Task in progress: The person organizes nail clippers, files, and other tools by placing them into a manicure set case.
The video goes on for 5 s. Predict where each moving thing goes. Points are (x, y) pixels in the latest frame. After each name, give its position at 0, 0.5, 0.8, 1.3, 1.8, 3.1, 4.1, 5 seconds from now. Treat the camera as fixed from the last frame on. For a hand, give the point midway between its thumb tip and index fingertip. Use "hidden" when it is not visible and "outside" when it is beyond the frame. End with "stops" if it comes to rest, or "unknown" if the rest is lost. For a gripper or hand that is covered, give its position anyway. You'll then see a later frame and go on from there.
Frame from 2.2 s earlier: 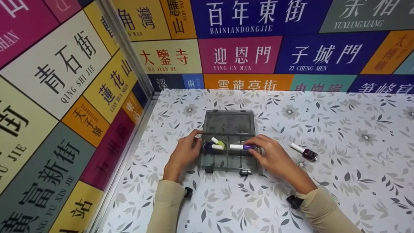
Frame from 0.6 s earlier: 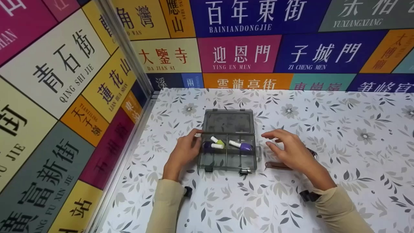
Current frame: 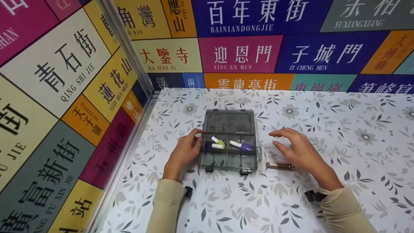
dark red nail polish bottle: (308, 151) (308, 151) (308, 151) (302, 147) (302, 148) (300, 147) (286, 147) (274, 146)
right hand: (275, 136) (283, 137) (287, 139) (295, 140) (298, 143) (300, 148) (286, 145) (274, 144)

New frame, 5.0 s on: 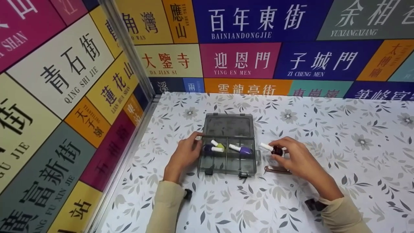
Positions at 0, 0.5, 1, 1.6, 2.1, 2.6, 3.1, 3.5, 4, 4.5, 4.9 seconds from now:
dark red nail polish bottle: (272, 149) (266, 148) (256, 147) (249, 146) (244, 147) (240, 148) stops
right hand: (273, 148) (268, 147) (258, 146) (251, 145) (247, 145) (243, 146) (246, 145) (249, 147) (256, 147) (261, 149) (267, 151)

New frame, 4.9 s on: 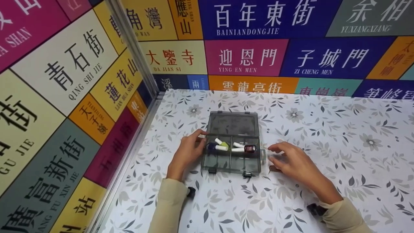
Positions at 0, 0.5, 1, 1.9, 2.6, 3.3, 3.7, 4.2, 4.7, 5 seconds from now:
metal nail clipper: (275, 169) (275, 169) (275, 169) (284, 170) (284, 170) (283, 166) (279, 165) (269, 165) (260, 164) (254, 162)
right hand: (272, 151) (275, 155) (279, 161) (287, 166) (287, 167) (286, 163) (281, 162) (272, 162) (262, 161) (257, 160)

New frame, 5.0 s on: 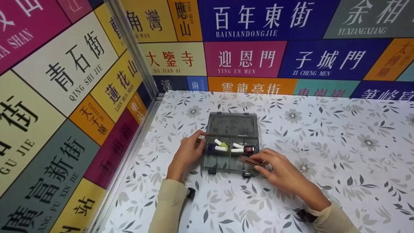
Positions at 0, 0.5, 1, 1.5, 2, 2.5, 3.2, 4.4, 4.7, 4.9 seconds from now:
metal nail clipper: (253, 162) (248, 161) (244, 160) (237, 161) (233, 163) (229, 164) (225, 163) (216, 166) stops
right hand: (256, 160) (251, 159) (247, 157) (240, 158) (234, 160) (232, 161) (231, 160) (225, 162) (230, 164) (234, 165)

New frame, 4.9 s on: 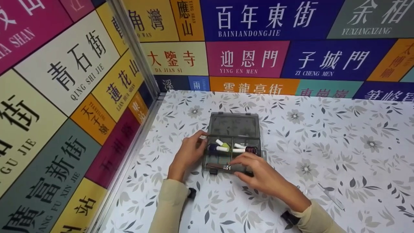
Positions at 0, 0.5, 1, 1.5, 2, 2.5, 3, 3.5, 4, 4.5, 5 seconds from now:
thin silver nail file: (331, 196) (331, 196) (331, 196) (331, 196) (331, 196) (331, 196) (331, 196) (331, 196) (331, 196) (323, 186) (318, 182)
right hand: (236, 166) (250, 166) (261, 167) (277, 167) (287, 167) (296, 169) (305, 172) (309, 179) (315, 180) (318, 181) (316, 177)

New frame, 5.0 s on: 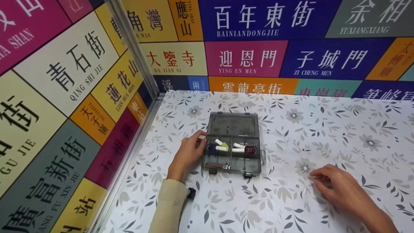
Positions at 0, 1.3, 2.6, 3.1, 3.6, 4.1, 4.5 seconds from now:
thin silver nail file: (316, 180) (299, 168) (267, 162) (255, 159) (248, 157) (241, 159) (238, 160)
right hand: (315, 176) (297, 164) (266, 158) (257, 156) (250, 153) (242, 156) (239, 158)

